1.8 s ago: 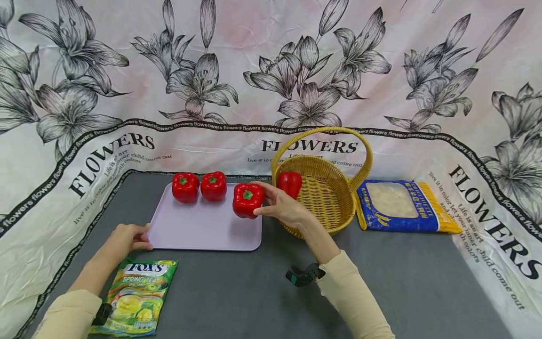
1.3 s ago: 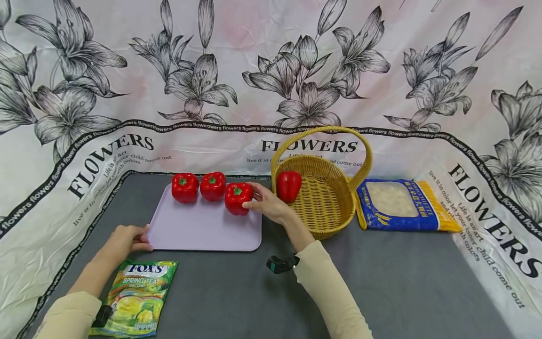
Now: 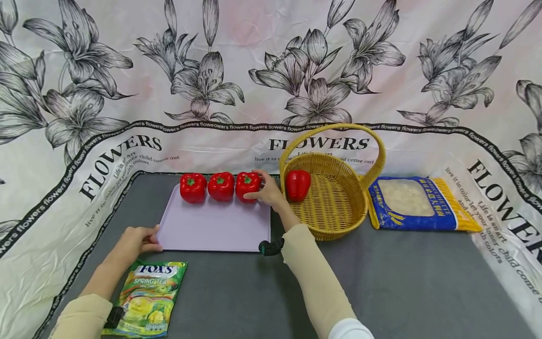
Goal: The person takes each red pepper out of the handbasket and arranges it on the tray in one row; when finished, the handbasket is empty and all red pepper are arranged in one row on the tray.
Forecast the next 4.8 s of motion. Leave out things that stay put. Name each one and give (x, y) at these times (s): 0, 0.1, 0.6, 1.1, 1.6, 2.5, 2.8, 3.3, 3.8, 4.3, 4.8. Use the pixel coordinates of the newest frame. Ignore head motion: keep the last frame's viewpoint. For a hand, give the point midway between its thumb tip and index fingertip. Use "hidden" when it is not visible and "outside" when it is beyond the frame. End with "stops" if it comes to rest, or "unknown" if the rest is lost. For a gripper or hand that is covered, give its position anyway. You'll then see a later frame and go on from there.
red bell pepper: (247, 186) (246, 186) (241, 185) (243, 186) (244, 185) (241, 184) (241, 184) (232, 181) stops
right hand: (253, 182) (251, 182) (247, 182) (248, 182) (248, 182) (249, 181) (248, 182) (222, 167) (193, 177) stops

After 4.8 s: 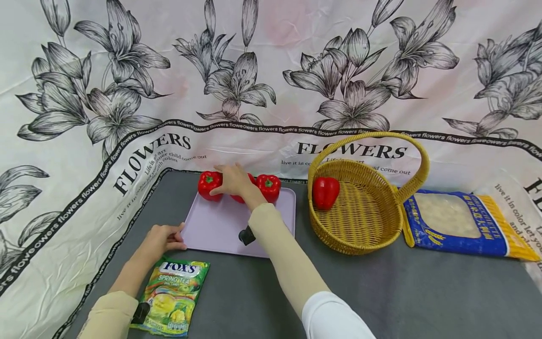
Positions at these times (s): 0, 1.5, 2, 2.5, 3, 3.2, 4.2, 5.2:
red bell pepper: (268, 187) (268, 187) (268, 187) (268, 187) (268, 187) (268, 187) (287, 198) (275, 198)
right hand: (217, 178) (246, 184) (243, 183) (244, 183) (245, 183) (249, 181) (298, 189) (274, 191)

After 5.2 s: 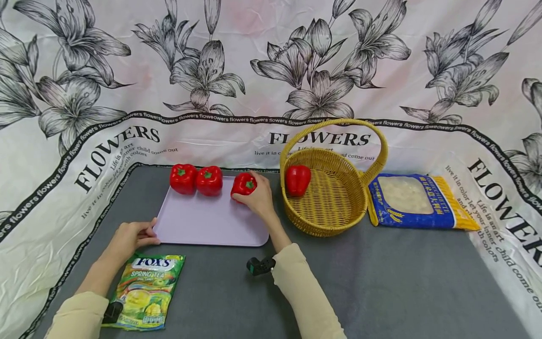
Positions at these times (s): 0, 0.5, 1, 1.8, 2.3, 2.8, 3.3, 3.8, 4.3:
red bell pepper: (245, 186) (242, 187) (239, 182) stops
right hand: (247, 182) (251, 182) (247, 178) (242, 176) (253, 189) (304, 191) (321, 171) (310, 173) (306, 175)

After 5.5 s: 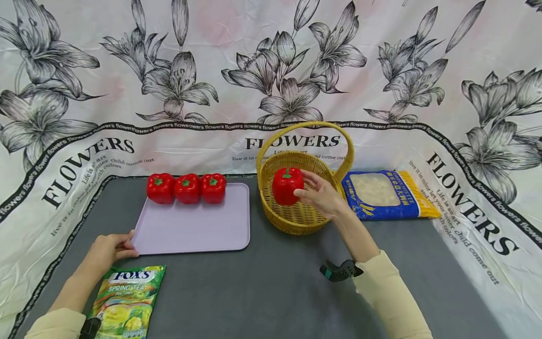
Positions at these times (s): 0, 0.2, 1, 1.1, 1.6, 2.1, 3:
red bell pepper: (287, 186) (278, 192) (234, 212) (234, 208) (237, 196) (237, 192) (238, 187)
right hand: (302, 180) (292, 186) (245, 207) (245, 205) (250, 193) (248, 188) (248, 184)

